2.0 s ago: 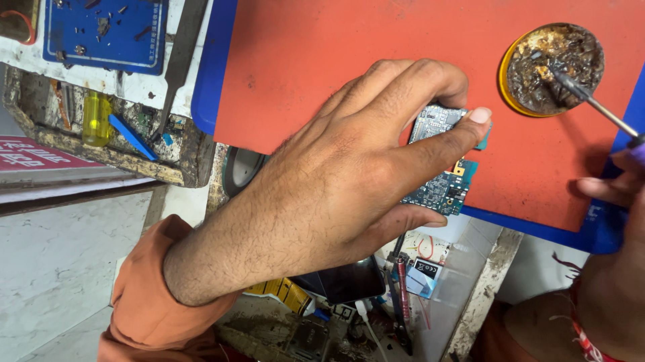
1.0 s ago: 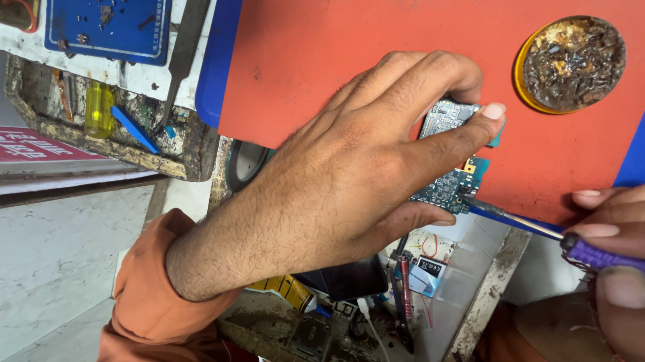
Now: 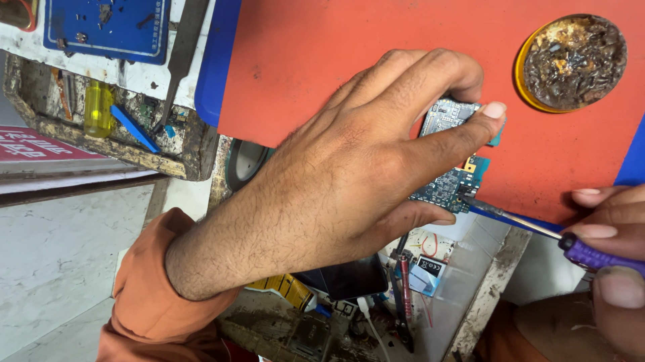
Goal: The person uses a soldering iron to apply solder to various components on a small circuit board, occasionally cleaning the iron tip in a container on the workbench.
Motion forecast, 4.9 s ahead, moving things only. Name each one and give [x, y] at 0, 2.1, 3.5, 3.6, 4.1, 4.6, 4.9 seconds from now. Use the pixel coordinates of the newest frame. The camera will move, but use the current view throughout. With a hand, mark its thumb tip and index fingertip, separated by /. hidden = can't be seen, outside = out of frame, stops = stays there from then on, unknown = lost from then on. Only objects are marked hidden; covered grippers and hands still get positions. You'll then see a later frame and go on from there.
right hand: [592, 269]/[599, 234] [573, 276]/[602, 233] [585, 269]/[593, 233] [591, 272]/[598, 235] [592, 270]/[602, 233] [604, 277]/[592, 245] [604, 275]/[592, 244]

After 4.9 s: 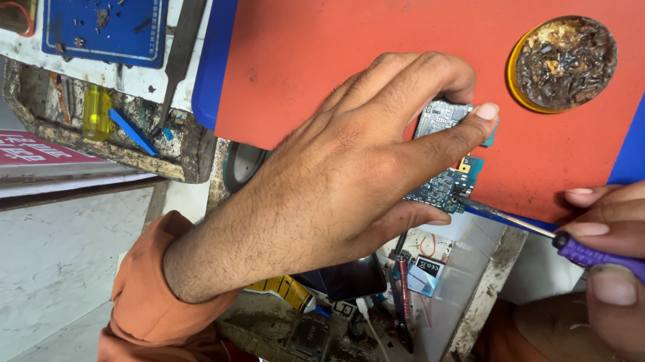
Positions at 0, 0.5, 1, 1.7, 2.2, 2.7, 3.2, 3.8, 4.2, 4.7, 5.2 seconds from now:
small green circuit board: [447, 174] [447, 174] [449, 174] [451, 175] [451, 179] [449, 185] [442, 181] [447, 186] stops
purple-handled soldering iron: [570, 247] [576, 248] [588, 249] [579, 252] outside outside [603, 254] [594, 247] [592, 245] [586, 244] [580, 244]
left hand: [438, 231]/[492, 124] [438, 233]/[491, 126] [439, 232]/[493, 126] [437, 233]/[502, 119] [438, 226]/[488, 127] [439, 233]/[488, 141] [431, 239]/[473, 136] [435, 237]/[481, 148] [434, 239]/[477, 146] [435, 239]/[474, 151] [435, 244]/[465, 160]
right hand: [601, 272]/[589, 240] [603, 270]/[599, 245] [578, 257]/[590, 242] [608, 272]/[591, 241] outside [642, 194]/[641, 165] [623, 281]/[614, 251] [613, 264]/[609, 246] [621, 264]/[607, 245] [617, 261]/[603, 242] [601, 260]/[597, 244]

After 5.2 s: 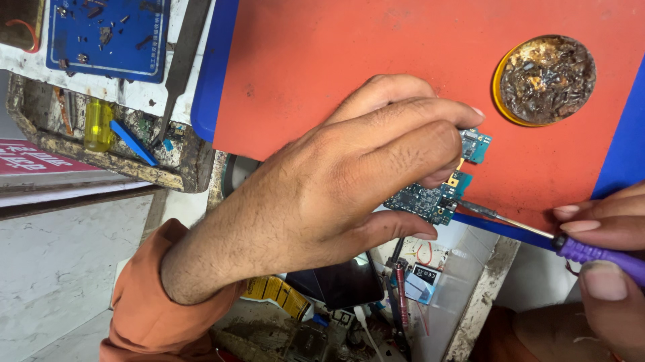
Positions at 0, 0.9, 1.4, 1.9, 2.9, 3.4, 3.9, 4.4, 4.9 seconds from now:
left hand: [427, 245]/[453, 164] [424, 231]/[451, 157] [423, 234]/[456, 156] [422, 230]/[454, 158] [421, 235]/[457, 157] [427, 232]/[454, 155] [425, 234]/[457, 155] [428, 234]/[458, 157] [421, 233]/[449, 159]
right hand: [589, 262]/[585, 247] [600, 262]/[589, 246] [604, 263]/[590, 242] [607, 267]/[595, 250] [594, 260]/[586, 240] [588, 263]/[582, 246] [604, 262]/[592, 246] [601, 263]/[582, 243] [606, 259]/[591, 246]

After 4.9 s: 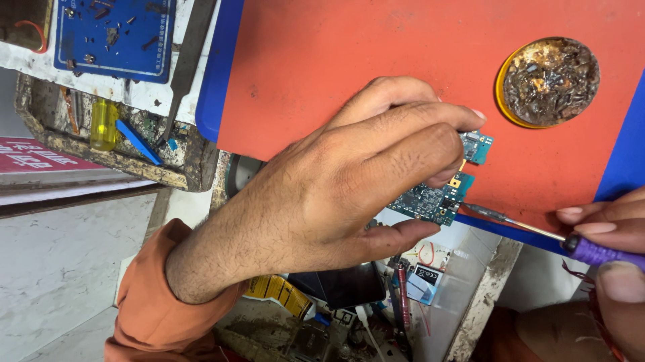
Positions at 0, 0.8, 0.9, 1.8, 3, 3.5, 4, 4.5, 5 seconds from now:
small green circuit board: [437, 192] [435, 192] [435, 192] [438, 198] [470, 185] [534, 200] [549, 216] [555, 226] [556, 231]
purple-handled soldering iron: [582, 248] [579, 246] [579, 246] [638, 147] [636, 105] outside [599, 292] [620, 303] [575, 287]
left hand: [424, 235]/[452, 161] [426, 236]/[452, 165] [426, 235]/[451, 165] [425, 238]/[433, 190] [357, 123]/[487, 94] [469, 170]/[546, 143] [499, 216]/[558, 156] [523, 236]/[574, 164] [508, 240]/[563, 171]
right hand: [609, 262]/[594, 249] [614, 261]/[597, 253] [608, 256]/[593, 251] outside [626, 217]/[602, 196] [594, 243]/[585, 221] [540, 312]/[602, 283] outside [583, 307]/[615, 275]

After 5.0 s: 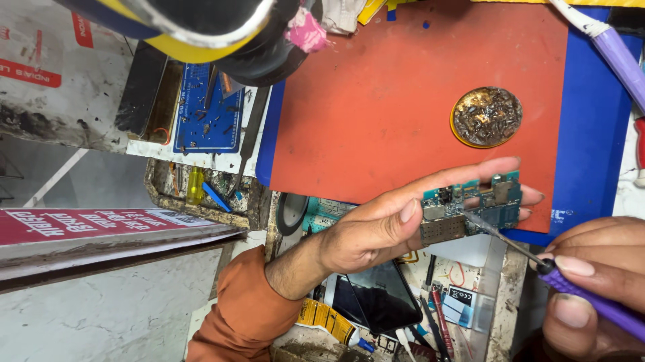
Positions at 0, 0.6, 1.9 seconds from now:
right hand: [565, 293]/[583, 260] [550, 288]/[571, 256] [557, 287]/[575, 260]

